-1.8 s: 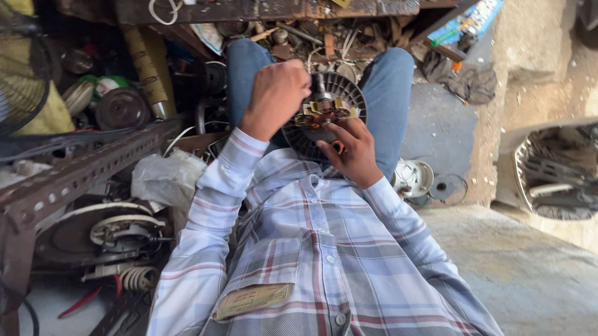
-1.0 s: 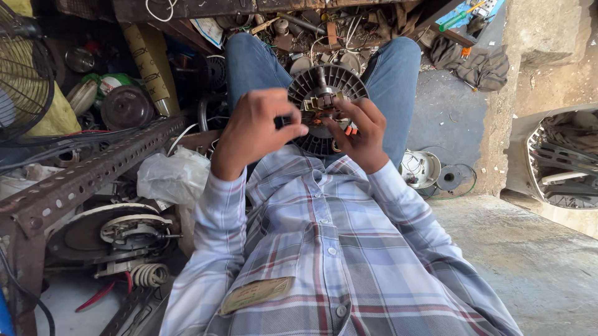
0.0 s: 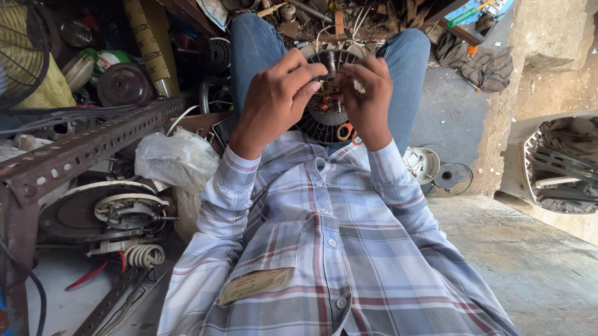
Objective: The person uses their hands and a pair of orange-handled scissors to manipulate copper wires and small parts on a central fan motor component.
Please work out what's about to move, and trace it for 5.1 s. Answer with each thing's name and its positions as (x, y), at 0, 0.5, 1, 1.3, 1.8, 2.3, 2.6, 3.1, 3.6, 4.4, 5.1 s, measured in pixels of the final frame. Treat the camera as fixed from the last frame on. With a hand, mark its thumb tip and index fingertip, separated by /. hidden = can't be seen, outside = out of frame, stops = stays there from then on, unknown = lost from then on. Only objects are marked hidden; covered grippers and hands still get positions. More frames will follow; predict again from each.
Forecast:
fan motor stator with steel shaft: (330, 90) (331, 88) (333, 89) (334, 90) (333, 89) (335, 88) (334, 88) (336, 90) (335, 90) (350, 88) (338, 91)
thin copper wire: (320, 78) (317, 85) (318, 90) (319, 96) (306, 91) (313, 111) (317, 125) (326, 81) hidden hidden hidden
left hand: (319, 83)/(323, 71) (318, 89)/(317, 77) (317, 90)/(314, 77) (319, 100)/(313, 90) (298, 88)/(285, 86) (304, 139)/(292, 131) (309, 143)/(297, 138) (321, 73)/(307, 64) (325, 48)/(316, 44) (352, 94)/(336, 98) (325, 64)/(316, 57)
right hand: (342, 78)/(342, 71) (336, 97)/(336, 85) (330, 109)/(326, 99) (337, 98)/(341, 91) (343, 83)/(344, 72) (344, 105)/(349, 91) (328, 119)/(331, 109) (338, 125)/(344, 107) (341, 118)/(341, 100) (351, 70)/(347, 66) (341, 125)/(350, 120)

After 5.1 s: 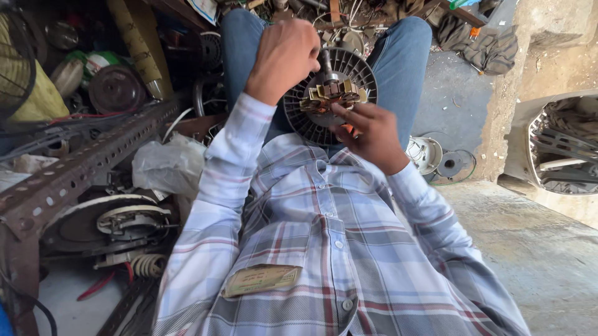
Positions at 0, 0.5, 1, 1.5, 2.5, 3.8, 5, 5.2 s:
left hand: (318, 65)/(308, 58) (334, 114)/(333, 119) (328, 71)/(311, 70) (349, 46)/(338, 44) (328, 55)/(315, 47) (340, 107)/(330, 114) (349, 48)/(340, 49) (339, 108)/(334, 116)
right hand: (337, 127)/(345, 121) (340, 70)/(338, 66) (335, 131)/(335, 109) (334, 68)/(331, 63) (344, 57)/(354, 59) (337, 79)/(333, 75) (332, 75)/(329, 69) (342, 80)/(337, 77)

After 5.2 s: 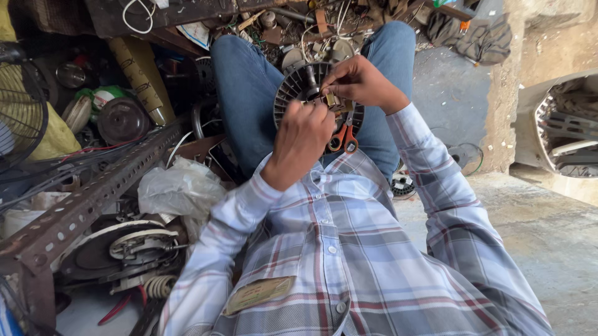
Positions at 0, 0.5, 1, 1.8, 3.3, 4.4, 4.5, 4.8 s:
fan motor stator with steel shaft: (322, 99) (310, 101) (324, 103) (320, 117) (326, 111) (325, 104) stops
thin copper wire: hidden hidden hidden hidden hidden (312, 131) (265, 126) (314, 127)
left hand: (330, 118)/(325, 126) (317, 126)/(309, 122) (325, 129)/(317, 125) (320, 144)/(320, 139) (304, 110)/(293, 88) (311, 138)/(302, 138) (322, 152)/(310, 149) (312, 133)/(301, 134)
right hand: (331, 89)/(326, 86) (332, 86)/(321, 91) (346, 91)/(342, 105) (328, 127)/(328, 106) (319, 115)/(318, 102) (336, 131)/(333, 122) (335, 130)/(331, 120) (340, 127)/(341, 110)

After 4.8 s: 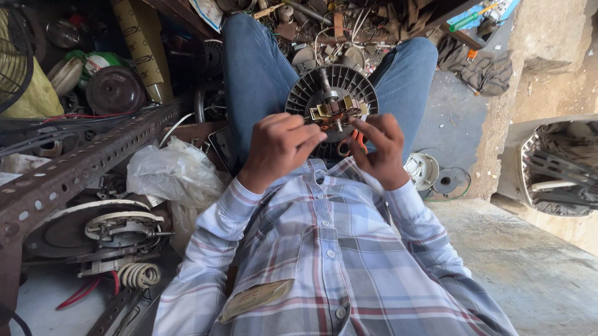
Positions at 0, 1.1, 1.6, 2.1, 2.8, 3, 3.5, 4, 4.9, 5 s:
fan motor stator with steel shaft: (334, 108) (332, 111) (333, 106) (332, 112) (345, 102) (330, 107) (331, 107) (332, 108) (348, 106) (341, 102)
thin copper wire: (325, 132) hidden hidden hidden hidden (334, 139) (280, 117) hidden hidden hidden
left hand: (323, 137)/(311, 137) (324, 50)/(314, 50) (337, 140)/(338, 142) (322, 96)/(308, 95) (341, 111)/(334, 117) (328, 156)/(332, 153) (328, 155)/(325, 155) (324, 89)/(311, 86) (346, 94)/(336, 100) (345, 127)/(337, 132)
right hand: (348, 136)/(352, 120) (349, 98)/(365, 94) (344, 94)/(339, 88) (338, 142)/(334, 127) (334, 85)/(329, 81) (347, 84)/(347, 79) (335, 141)/(332, 132) (336, 140)/(331, 124) (335, 83)/(333, 78) (338, 90)/(334, 85)

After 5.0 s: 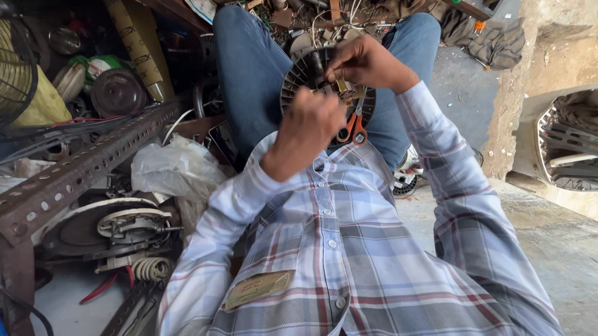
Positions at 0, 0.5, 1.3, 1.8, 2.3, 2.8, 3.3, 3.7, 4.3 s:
fan motor stator with steel shaft: (336, 90) (329, 94) (329, 90) (328, 94) (326, 96) (328, 93) (327, 101) (337, 118) (341, 109)
left hand: (341, 115)/(333, 120) (315, 99)/(301, 104) (336, 120)/(332, 127) (312, 69)/(300, 73) (335, 29)/(324, 26) (337, 142)/(335, 131) (333, 133)/(331, 125) (331, 138)/(330, 138) (326, 142)/(322, 148)
right hand: (333, 78)/(328, 73) (332, 132)/(329, 114) (338, 72)/(333, 67) (332, 130)/(328, 107) (323, 71)/(323, 63) (343, 66)/(344, 58) (334, 107)/(333, 98) (336, 119)/(341, 121) (358, 73)/(353, 93)

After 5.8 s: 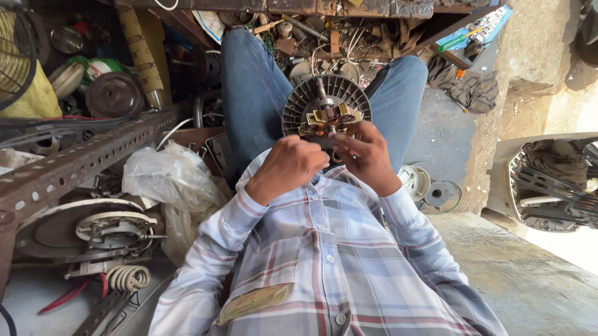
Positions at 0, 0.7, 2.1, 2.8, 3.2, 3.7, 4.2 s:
left hand: (328, 166)/(321, 163) (318, 88)/(307, 90) (329, 65)/(319, 61) (321, 138)/(315, 142) (327, 61)/(319, 59) (333, 151)/(334, 148) (317, 89)/(307, 88)
right hand: (335, 147)/(331, 133) (326, 152)/(329, 130) (338, 89)/(355, 96) (336, 141)/(333, 130) (343, 98)/(358, 101) (344, 90)/(342, 84) (330, 152)/(331, 127)

